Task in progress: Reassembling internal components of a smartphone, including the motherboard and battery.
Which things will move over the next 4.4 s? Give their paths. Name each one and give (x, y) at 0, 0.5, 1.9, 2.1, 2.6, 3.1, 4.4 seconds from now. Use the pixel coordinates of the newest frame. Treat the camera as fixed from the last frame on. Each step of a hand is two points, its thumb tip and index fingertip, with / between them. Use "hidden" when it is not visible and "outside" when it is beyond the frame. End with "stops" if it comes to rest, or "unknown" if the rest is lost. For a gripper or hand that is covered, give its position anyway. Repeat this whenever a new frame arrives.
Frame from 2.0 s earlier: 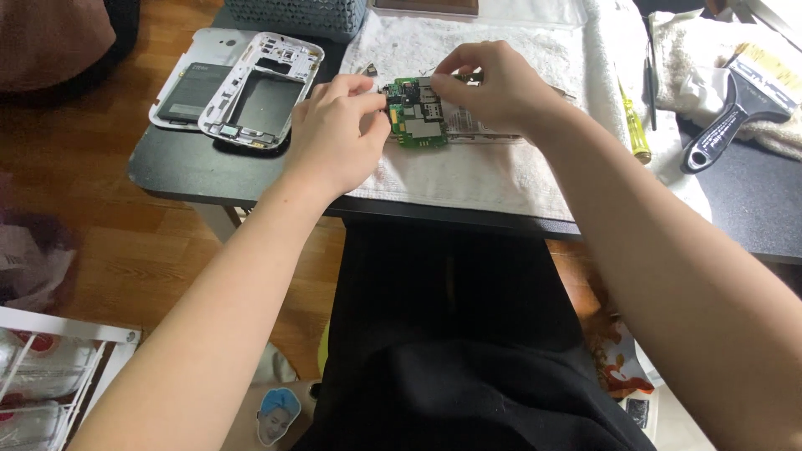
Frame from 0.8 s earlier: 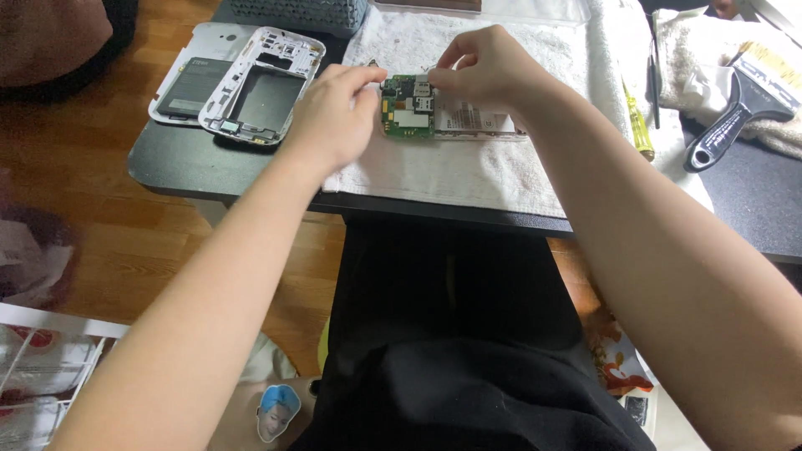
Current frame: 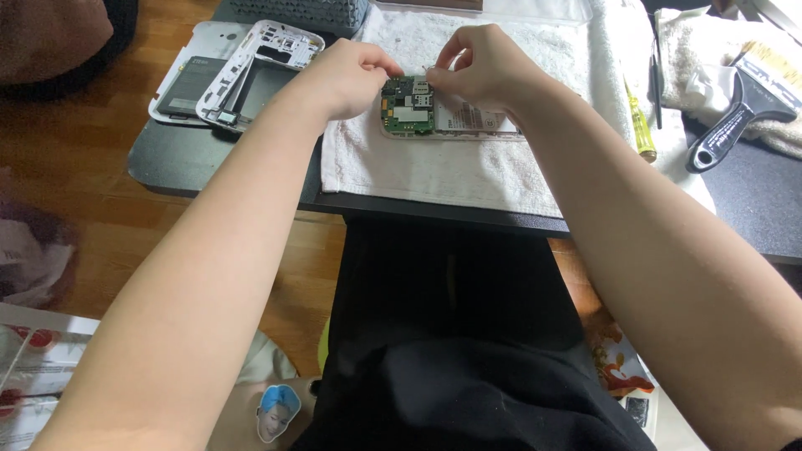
green motherboard: (407, 105) (407, 104) (407, 106) (407, 107) (408, 106) (423, 47) (491, 6)
left hand: (373, 70)/(402, 79) (389, 77)/(402, 79) (389, 80)/(402, 82) (389, 79)/(402, 84) (390, 80)/(402, 84) (367, 82)/(389, 68) (392, 78)/(392, 74)
right hand: (426, 75)/(441, 75) (425, 74)/(443, 76) (430, 80)/(442, 80) (430, 79)/(443, 79) (431, 79)/(442, 79) (459, 30)/(473, 42) (531, 45)/(529, 42)

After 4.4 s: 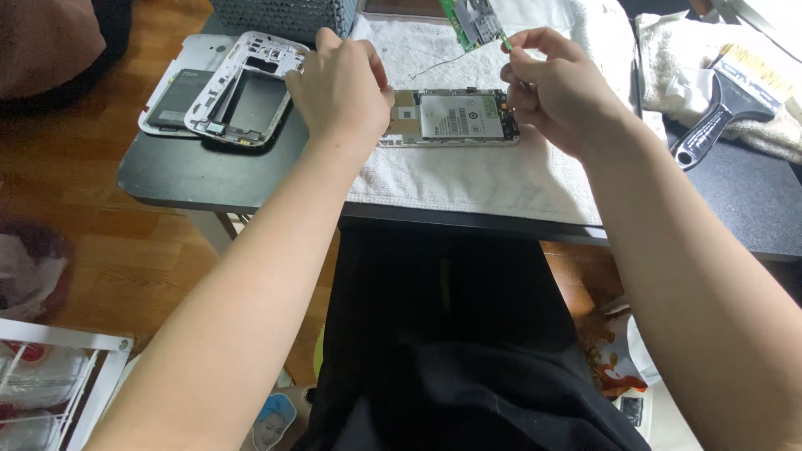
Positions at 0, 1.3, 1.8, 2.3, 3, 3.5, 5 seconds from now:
green motherboard: (474, 19) (428, 114) (419, 99) (407, 100) (415, 86) (420, 113) (401, 113)
phone chassis with white battery: (445, 118) (460, 123) (451, 121) (442, 120) (440, 123) (455, 133) (442, 123)
left hand: (380, 90)/(380, 86) (380, 127)/(389, 115) (369, 117)/(382, 118) (344, 133)/(374, 115) (371, 129)/(378, 124) (377, 127)/(388, 97) (366, 84)/(385, 89)
right hand: (513, 56)/(511, 53) (468, 90)/(456, 80) (457, 80)/(454, 68) (447, 87)/(450, 71) (453, 82)/(453, 76) (452, 93)/(456, 83) (440, 84)/(438, 81)

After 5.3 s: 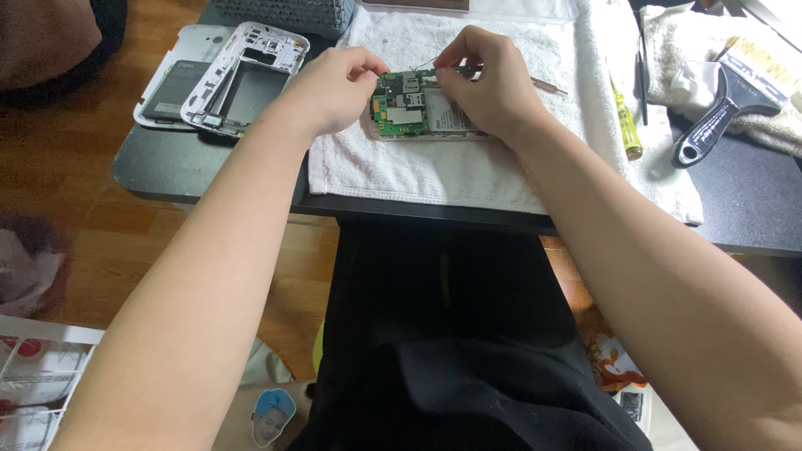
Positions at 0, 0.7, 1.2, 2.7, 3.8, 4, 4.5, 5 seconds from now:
green motherboard: (401, 104) (465, 7) outside (418, 66) (419, 71) (419, 70) (511, 15) (446, 83)
phone chassis with white battery: (444, 113) (448, 110) (448, 110) (459, 88) (462, 87) (463, 87) (463, 86) (473, 93)
left hand: (364, 73)/(386, 77) (398, 104)/(357, 97) (389, 86)/(387, 97) (396, 52)/(405, 23) (405, 54)/(408, 21) (406, 58)/(409, 24) (407, 56)/(408, 31) (403, 50)/(409, 38)
right hand: (445, 71)/(442, 68) (515, 19)/(495, 16) (535, 15)/(517, 19) (471, 33)/(466, 36) (473, 34)/(472, 39) (474, 32)/(471, 34) (563, 15)/(551, 2) (501, 49)/(496, 45)

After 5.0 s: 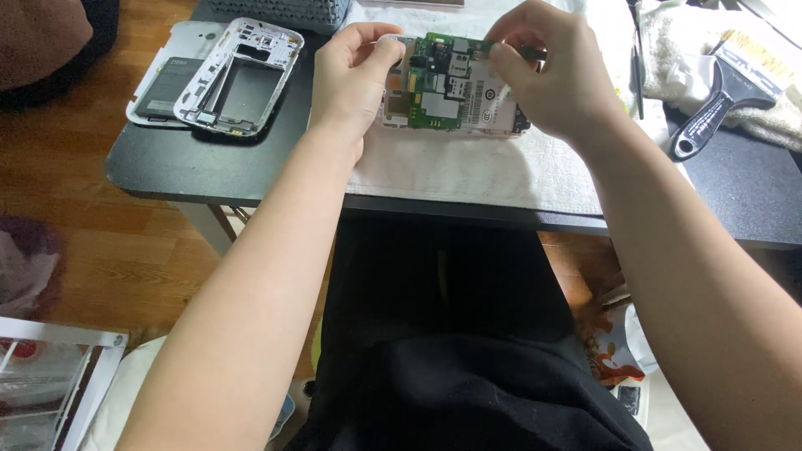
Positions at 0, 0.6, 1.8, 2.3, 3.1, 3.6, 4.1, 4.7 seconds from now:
green motherboard: (441, 81) (439, 65) (416, 69) (418, 71) (419, 78) (425, 79) stops
left hand: (397, 48)/(403, 36) (405, 44)/(404, 38) (417, 55)/(413, 37) (420, 61)/(415, 35) (422, 62)/(417, 31) (402, 55)/(415, 25) (414, 53)/(428, 34) (402, 61)/(427, 26)
right hand: (496, 47)/(491, 43) (495, 36)/(492, 32) (472, 45)/(473, 42) (475, 48)/(475, 42) (484, 55)/(483, 54) (483, 46)/(481, 42) (478, 41)/(477, 32) (480, 49)/(478, 43)

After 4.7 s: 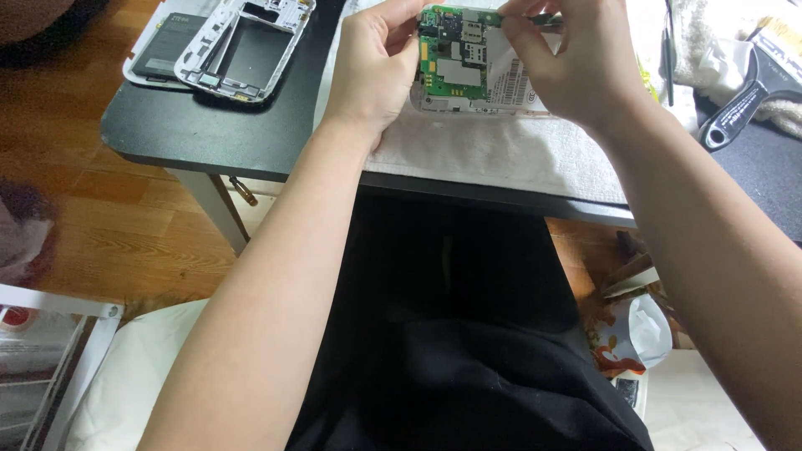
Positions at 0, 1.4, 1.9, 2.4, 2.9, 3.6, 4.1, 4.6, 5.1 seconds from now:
green motherboard: (454, 53) (458, 65) (443, 84) (406, 80) (466, 68) (474, 68) (472, 70) (485, 83) (476, 82)
phone chassis with white battery: (500, 70) (499, 78) (485, 86) (455, 95) (470, 101) (470, 101) (470, 102) (472, 118) (473, 118)
left hand: (425, 28)/outside (428, 29)/(454, 0) (431, 71)/(434, 39) (387, 72)/(415, 47) (462, 66)/(475, 52) (462, 66)/(470, 64) (460, 70)/(467, 64) (468, 81)/(478, 81) (467, 79)/(481, 81)
right hand: (510, 21)/(508, 14) (506, 26)/(510, 28) (504, 57)/(485, 50) (529, 80)/(522, 74) (521, 85)/(521, 77) (527, 62)/(524, 64) (501, 65)/(497, 76) (506, 86)/(498, 85) (508, 87)/(503, 86)

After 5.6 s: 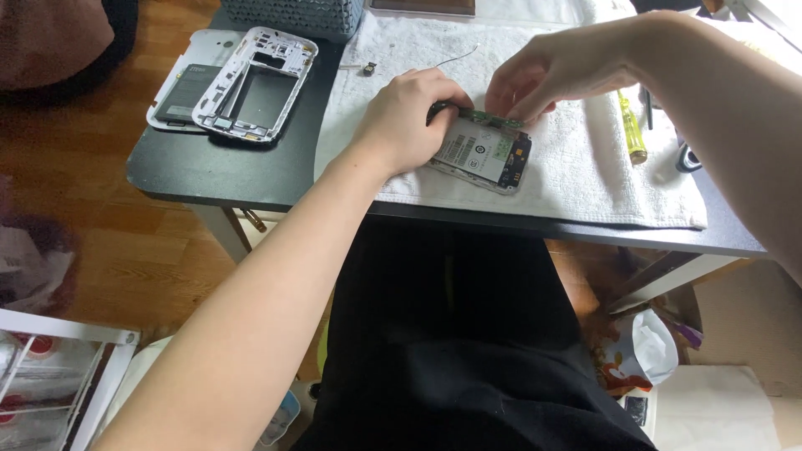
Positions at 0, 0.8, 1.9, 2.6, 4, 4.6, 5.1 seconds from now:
green motherboard: (466, 114) (465, 115) (465, 112) (465, 106) (407, 119) stops
phone chassis with white battery: (464, 148) (461, 151) (461, 150) (461, 146) (447, 142) stops
left hand: (451, 106)/(468, 114) (450, 107)/(466, 113) (448, 107)/(466, 111) (450, 101)/(466, 108) outside/(399, 4) (357, 115)/(379, 93) (386, 150)/(386, 97)
right hand: (515, 129)/(492, 131) (506, 123)/(494, 127) (490, 133)/(491, 126) (486, 125)/(491, 122) (486, 121)/(472, 120) (472, 116)/(477, 122) (481, 112)/(484, 131)

